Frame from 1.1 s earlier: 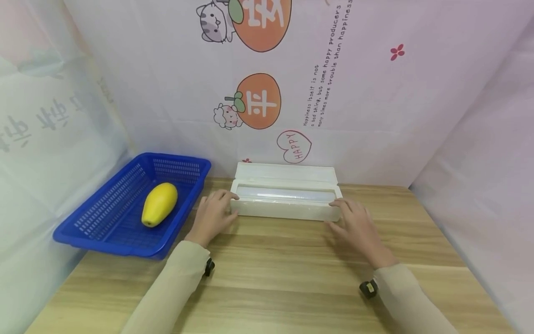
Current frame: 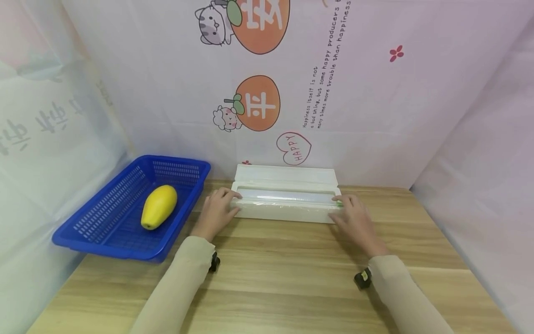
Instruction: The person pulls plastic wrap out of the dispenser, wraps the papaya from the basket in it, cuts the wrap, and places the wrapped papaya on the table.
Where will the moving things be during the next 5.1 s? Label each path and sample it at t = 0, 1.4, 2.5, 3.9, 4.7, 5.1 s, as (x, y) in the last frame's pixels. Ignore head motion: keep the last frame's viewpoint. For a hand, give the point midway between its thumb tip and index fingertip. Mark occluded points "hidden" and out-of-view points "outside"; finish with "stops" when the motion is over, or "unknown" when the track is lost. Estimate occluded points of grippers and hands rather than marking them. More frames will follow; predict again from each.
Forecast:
clear plastic wrap sheet: (286, 201) (286, 198) (286, 193) (287, 187) (288, 182) (289, 179)
left hand: (246, 203) (246, 193) (245, 187) (243, 173) (242, 164) (241, 158)
right hand: (337, 206) (338, 201) (340, 192) (346, 181) (352, 173) (356, 167)

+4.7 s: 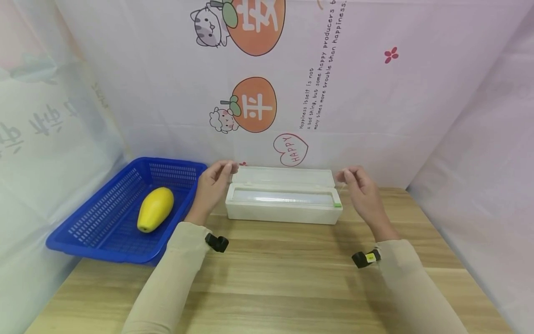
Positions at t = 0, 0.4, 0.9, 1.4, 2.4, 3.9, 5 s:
clear plastic wrap sheet: (285, 183) (285, 180) (286, 177) (286, 173) (288, 165) (293, 153) (294, 170)
left hand: (239, 165) (237, 159) (236, 152) (235, 146) (233, 128) (231, 108) (225, 147)
right hand: (348, 173) (352, 168) (356, 161) (360, 156) (368, 139) (384, 122) (388, 158)

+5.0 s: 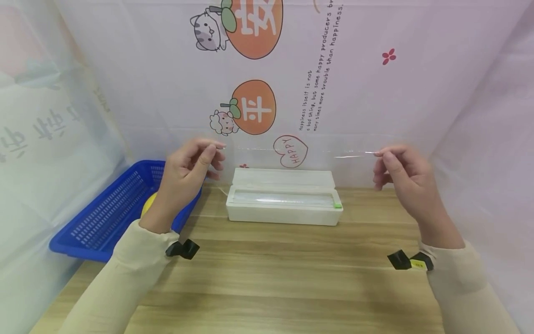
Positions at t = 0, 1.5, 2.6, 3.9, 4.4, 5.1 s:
clear plastic wrap sheet: (292, 171) (290, 229) (288, 248) (285, 263) stops
left hand: (224, 149) (239, 219) (237, 270) (236, 300) (238, 296) (236, 268)
right hand: (385, 159) (356, 222) (358, 281) (348, 302) (344, 291) (338, 280)

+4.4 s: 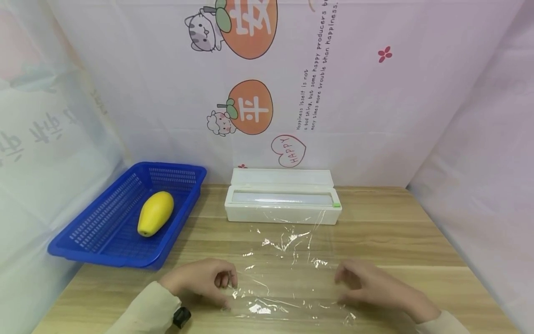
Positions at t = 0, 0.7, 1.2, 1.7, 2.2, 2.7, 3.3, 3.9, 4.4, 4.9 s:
yellow papaya: (155, 213) (155, 213) (155, 213) (155, 213) (155, 213) (155, 213) (156, 214) (157, 210) (156, 196) (165, 187)
left hand: (236, 297) (234, 269) (221, 237) (196, 202) (173, 179) (165, 191) (161, 202) (164, 199) (164, 184) (174, 176)
right hand: (343, 290) (337, 280) stops

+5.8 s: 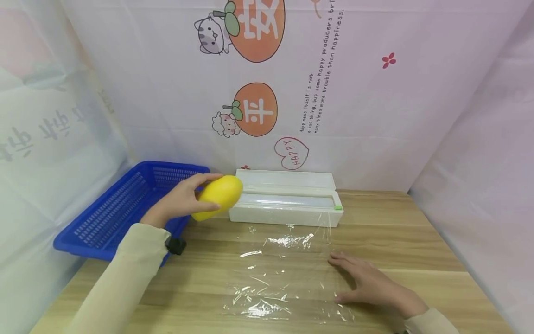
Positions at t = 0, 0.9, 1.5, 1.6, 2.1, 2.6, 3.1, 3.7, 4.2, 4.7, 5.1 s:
yellow papaya: (218, 198) (267, 244) (287, 266) (288, 267) (290, 270) (291, 273) (292, 276) (290, 272) stops
left hand: (227, 192) (277, 241) (299, 265) (301, 267) (302, 268) (303, 270) (301, 275) (299, 272) (298, 270) (265, 256) (249, 284)

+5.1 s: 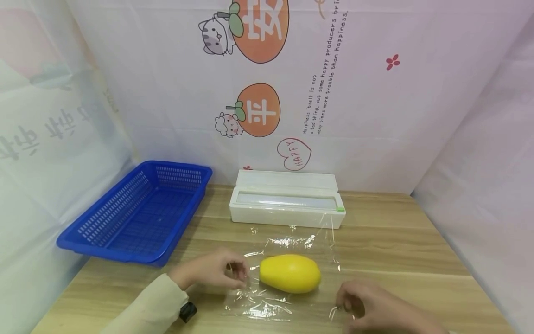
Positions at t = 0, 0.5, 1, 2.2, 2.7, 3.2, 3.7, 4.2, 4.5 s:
yellow papaya: (290, 274) (290, 274) (290, 274) (290, 274) (290, 274) (289, 270) (289, 266) (289, 256) (289, 252)
clear plastic wrap sheet: (287, 268) (287, 268) (289, 268) (291, 257) (291, 255) (290, 253) (290, 250) (290, 244) (289, 242)
left hand: (250, 284) (240, 321) (240, 312) (245, 287) (248, 274) (253, 263) (260, 254) (262, 245) (263, 243)
right hand: (348, 319) (354, 323) (354, 321) (356, 295) (351, 285) (338, 269) (328, 260) (326, 254) (324, 253)

